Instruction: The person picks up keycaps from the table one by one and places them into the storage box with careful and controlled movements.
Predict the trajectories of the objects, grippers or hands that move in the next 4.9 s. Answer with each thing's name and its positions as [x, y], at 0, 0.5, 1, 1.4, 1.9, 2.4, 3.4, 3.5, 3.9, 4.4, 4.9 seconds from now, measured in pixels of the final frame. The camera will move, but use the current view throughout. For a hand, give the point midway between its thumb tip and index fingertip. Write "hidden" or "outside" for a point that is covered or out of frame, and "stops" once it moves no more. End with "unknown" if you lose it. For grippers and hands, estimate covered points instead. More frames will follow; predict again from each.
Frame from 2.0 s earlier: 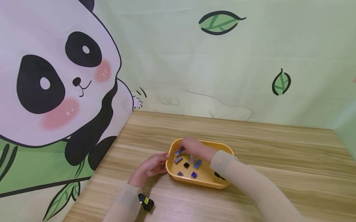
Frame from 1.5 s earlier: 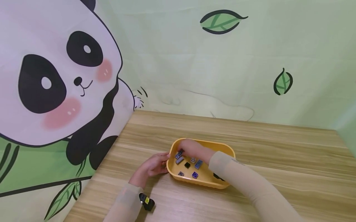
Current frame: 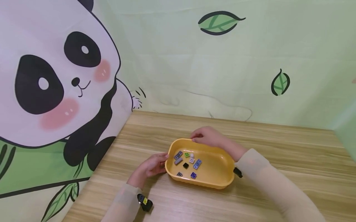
small blue square keycap: hidden [235, 169] [235, 169] [235, 169] [235, 169] hidden hidden hidden [236, 167] [242, 160] [242, 151]
right hand: [188, 138] [201, 135] [218, 139] [228, 146] [232, 156] [228, 163] unknown

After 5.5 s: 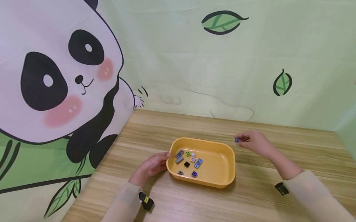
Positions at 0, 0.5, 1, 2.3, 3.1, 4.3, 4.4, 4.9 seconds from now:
small blue square keycap: [238, 140] [229, 137] [220, 130] [188, 143] [177, 160] [175, 167] stops
right hand: [229, 139] [222, 136] [213, 130] [185, 142] [176, 158] [175, 163] [175, 163] [175, 159]

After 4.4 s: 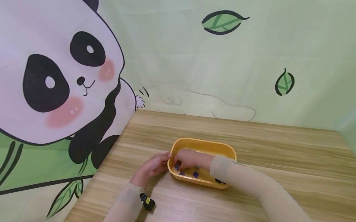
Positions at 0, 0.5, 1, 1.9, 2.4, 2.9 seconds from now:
right hand: [176, 164] [177, 160] [182, 151] [195, 140] [208, 145] unknown

